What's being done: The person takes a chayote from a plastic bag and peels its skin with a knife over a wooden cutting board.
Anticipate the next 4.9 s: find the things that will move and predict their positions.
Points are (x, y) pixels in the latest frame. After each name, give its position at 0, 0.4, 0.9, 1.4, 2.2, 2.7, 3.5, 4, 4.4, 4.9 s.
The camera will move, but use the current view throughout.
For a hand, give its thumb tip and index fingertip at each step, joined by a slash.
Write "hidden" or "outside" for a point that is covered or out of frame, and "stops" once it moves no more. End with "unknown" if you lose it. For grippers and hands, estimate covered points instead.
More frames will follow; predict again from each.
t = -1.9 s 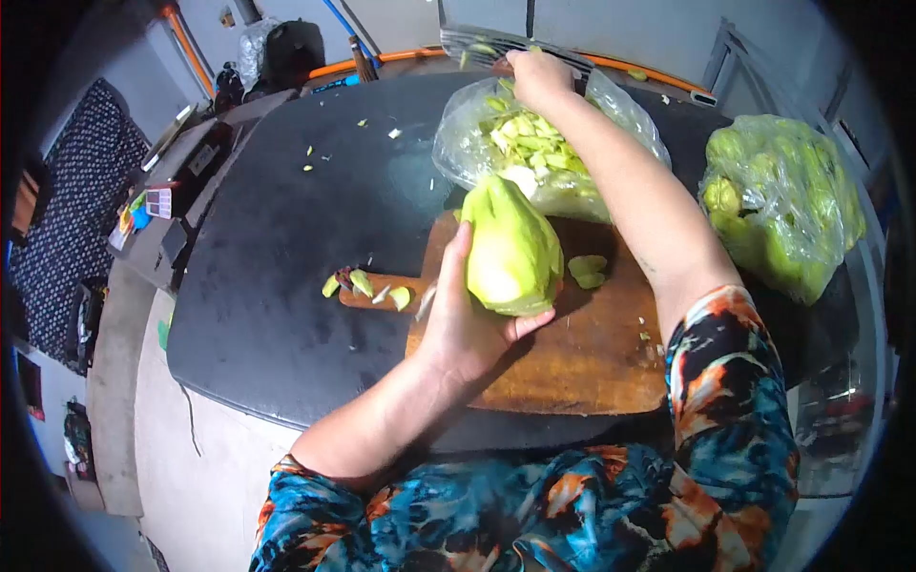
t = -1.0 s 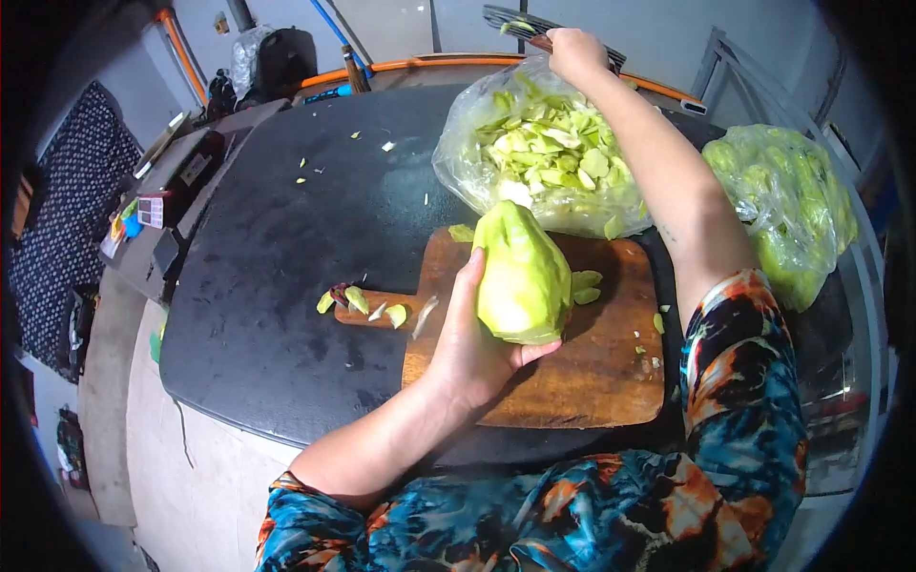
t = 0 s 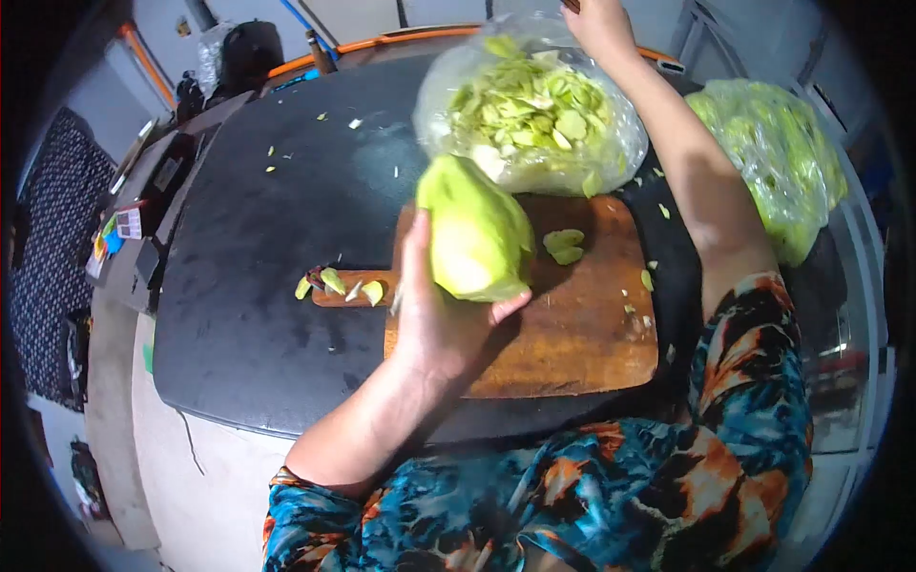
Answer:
peeled green chayote: (474, 232) (338, 234) (207, 246) (303, 218) (373, 197) (483, 223) (488, 202) (455, 176) (472, 198) (474, 205)
striped cleaver knife with wooden handle: (568, 6) (511, 237) (494, 225) (500, 158) (484, 31) (584, 231) (484, 331) (566, 163) (487, 123) (556, 54)
clear plastic bag of peels: (530, 109) (528, 114) (528, 114) (528, 114) (520, 108) (548, 114) stops
left hand: (412, 214)/(483, 212) (257, 246)/(361, 176) (162, 270)/(202, 204) (242, 227)/(316, 185) (308, 193)/(388, 175) (433, 173)/(517, 177) (420, 185)/(500, 175) (398, 160)/(467, 159) (417, 180)/(481, 180) (427, 181)/(487, 185)
right hand: (562, 1)/outside (574, 245)/(582, 233) (567, 254)/(559, 231) (564, 164)/(563, 139) (495, 37)/(533, 38) (622, 333)/(644, 279) (515, 393)/(554, 341) (583, 217)/(610, 211) (516, 227)/(526, 184) (551, 90)/(579, 108)

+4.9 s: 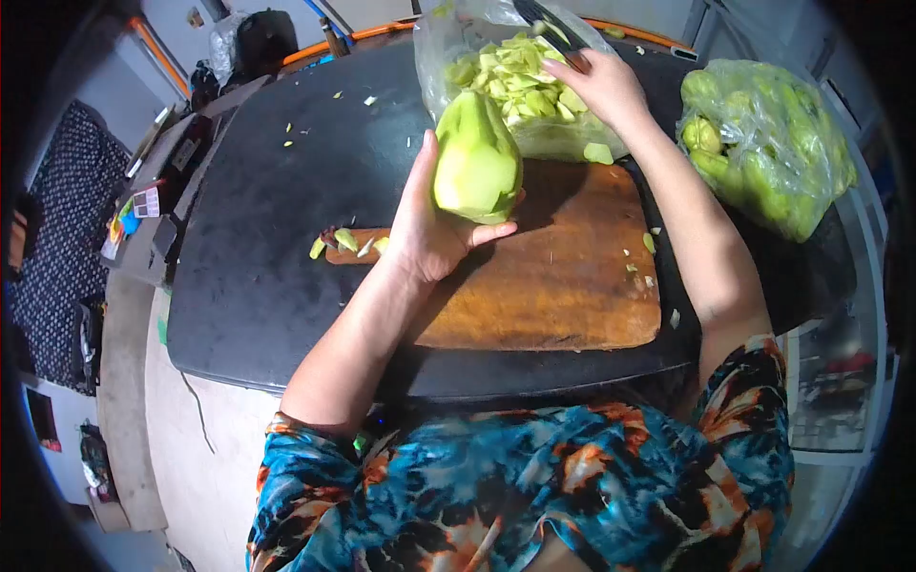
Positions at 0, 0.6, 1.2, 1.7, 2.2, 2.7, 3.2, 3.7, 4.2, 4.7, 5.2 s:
peeled green chayote: (477, 159) (475, 135) (463, 150) (482, 158) (486, 156) (503, 119) (470, 144) (477, 140) (477, 158) (488, 136) (506, 164)
striped cleaver knife with wooden handle: (554, 29) (471, 230) (593, 84) (534, 37) (533, 97) (519, 185) (549, 83) (496, 228) (633, 100) (494, 228) (590, 99)
left hand: (432, 135)/(489, 143) (418, 131)/(492, 131) (408, 139)/(481, 136) (427, 143)/(494, 150) (436, 146)/(493, 151) (469, 160)/(510, 166) (419, 140)/(473, 132) (423, 153)/(499, 147) (425, 149)/(484, 142) (463, 177)/(504, 178) (487, 182)/(516, 164)
right hand: (550, 60)/(578, 79) (491, 290)/(543, 254) (609, 127)/(627, 151) (528, 108)/(543, 94) (562, 150)/(579, 152) (544, 250)/(590, 223) (578, 122)/(588, 144) (528, 293)/(572, 257) (639, 131)/(658, 150) (535, 295)/(582, 265) (616, 141)/(633, 162)

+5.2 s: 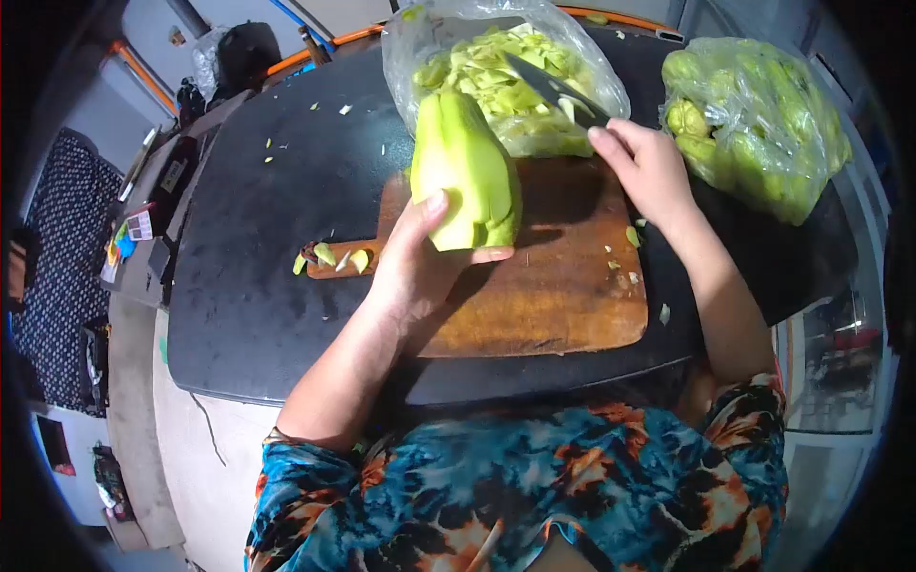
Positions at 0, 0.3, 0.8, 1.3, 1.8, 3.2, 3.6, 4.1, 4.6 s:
peeled green chayote: (464, 172) (449, 142) (467, 180) (433, 159) (442, 168) (438, 159) (458, 200) (455, 190) (443, 191)
striped cleaver knife with wooden handle: (558, 92) (435, 250) (564, 67) (496, 190) (433, 281) (437, 249) (555, 81) (464, 67) (478, 92)
left hand: (439, 195)/(479, 168) (428, 184)/(482, 168) (423, 198)/(482, 178) (398, 180)/(462, 170) (374, 169)/(466, 155) (387, 164)/(481, 160) (390, 177)/(481, 174) (396, 165)/(460, 160) (396, 169)/(466, 168)
right hand: (587, 134)/(610, 154) (483, 336)/(559, 276) (584, 100)/(611, 125) (525, 263)/(580, 240) (464, 354)/(528, 295) (476, 319)/(551, 267) (559, 99)/(594, 126) (472, 127)/(483, 115) (512, 148)/(539, 161)

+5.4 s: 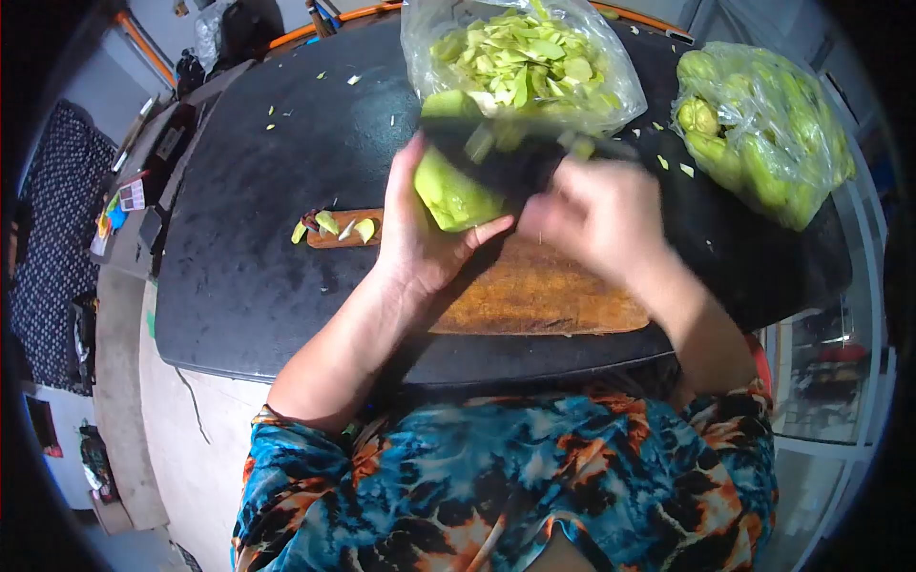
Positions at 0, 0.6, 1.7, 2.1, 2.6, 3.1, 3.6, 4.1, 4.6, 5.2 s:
peeled green chayote: (458, 174) (468, 139) (473, 163) (468, 124) (467, 162) (453, 135) (447, 140) (447, 147) (439, 125) (450, 118)
striped cleaver knife with wooden handle: (512, 154) (453, 241) (598, 55) (453, 218) (574, 50) (447, 230) (443, 244) (523, 96) (457, 198) (465, 196)
left hand: (409, 132)/(477, 140) (408, 133)/(481, 139) (410, 128)/(492, 127) (419, 134)/(489, 137) (400, 135)/(489, 126) (401, 130)/(486, 128) (384, 133)/(466, 118) (394, 131)/(465, 132) (387, 128)/(454, 111) (394, 129)/(467, 123)
right hand: (515, 219)/(578, 209) (487, 328)/(562, 275) (614, 79)/(625, 110) (490, 295)/(556, 254) (596, 82)/(620, 117) (483, 319)/(543, 254) (472, 327)/(532, 264) (542, 153)/(591, 162) (483, 273)/(542, 229) (501, 265)/(557, 229)

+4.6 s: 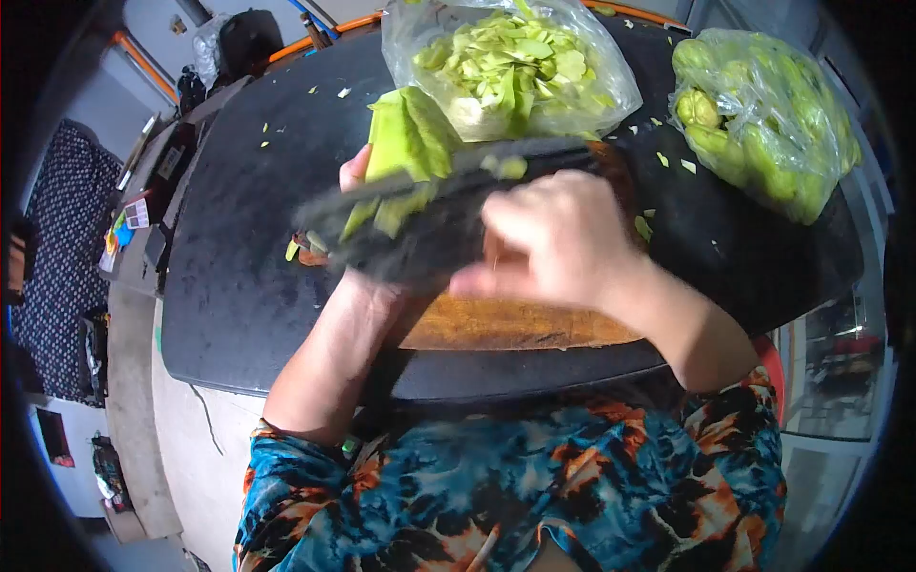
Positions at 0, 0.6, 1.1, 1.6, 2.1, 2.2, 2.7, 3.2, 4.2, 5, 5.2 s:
peeled green chayote: (411, 139) (423, 129) (447, 173) (438, 120) (453, 174) (444, 170) (430, 131) (438, 171) (442, 172) (444, 128) (451, 171)
striped cleaver knife with wooden handle: (429, 214) (432, 213) (559, 66) (430, 196) (530, 78) (539, 65) (436, 207) (484, 104) (484, 82) (430, 213) (549, 69)
left hand: (359, 146)/(424, 123) (366, 146)/(442, 134) (380, 148)/(466, 140) (387, 156)/(462, 152) (396, 151)/(480, 155) (383, 145)/(475, 142) (375, 153)/(443, 145) (380, 150)/(461, 150) (382, 151)/(462, 143) (380, 157)/(455, 153) (387, 146)/(470, 142)
right hand: (457, 293)/(523, 242) (471, 286)/(537, 242) (569, 94)/(605, 121) (479, 270)/(546, 221) (549, 108)/(588, 130) (560, 98)/(594, 126) (469, 263)/(539, 232) (518, 161)/(567, 171) (507, 126)/(566, 140) (477, 281)/(554, 238) (561, 91)/(595, 114)

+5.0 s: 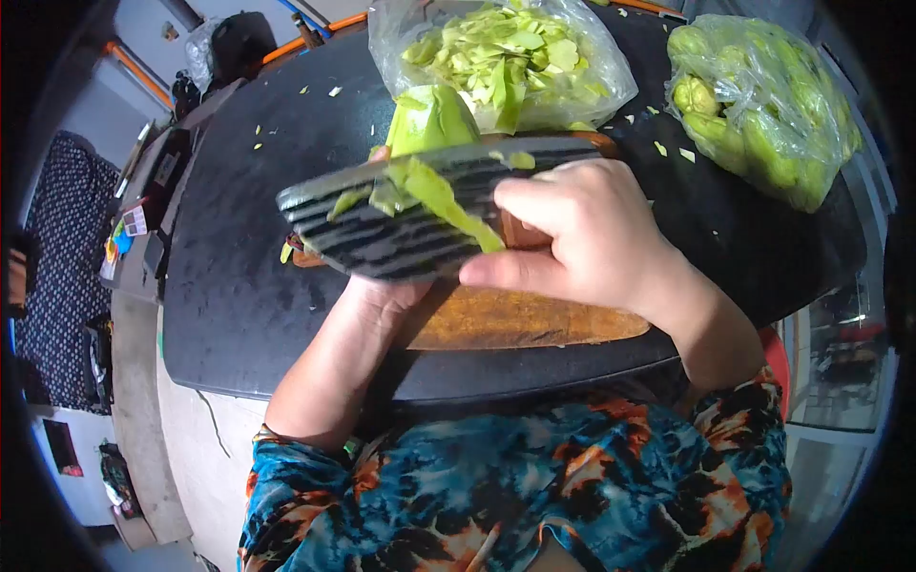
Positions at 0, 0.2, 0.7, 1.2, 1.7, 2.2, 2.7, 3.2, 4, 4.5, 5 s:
peeled green chayote: (431, 123) (438, 167) (413, 171) (398, 143) (391, 150) (444, 154) (420, 175) (407, 143) (394, 133) (395, 145) (396, 110)
striped cleaver knife with wooden handle: (415, 212) (540, 60) (442, 139) (403, 251) (558, 43) (474, 48) (448, 118) (509, 75) (402, 235) (556, 36) (427, 181)
left hand: (366, 156)/(443, 148) (371, 145)/(457, 136) (356, 150)/(420, 133) (332, 147)/(412, 127) (330, 146)/(407, 123) (372, 137)/(453, 131) (366, 143)/(440, 135) (351, 139)/(421, 129) (339, 139)/(427, 124) (332, 149)/(419, 124) (338, 157)/(415, 131)
right hand: (465, 280)/(546, 233) (553, 81)/(589, 104) (479, 206)/(540, 194) (438, 324)/(503, 266) (567, 81)/(609, 112) (463, 194)/(527, 108) (488, 192)/(542, 172) (528, 109)/(568, 127) (441, 312)/(497, 252) (571, 75)/(602, 100) (464, 246)/(523, 209)

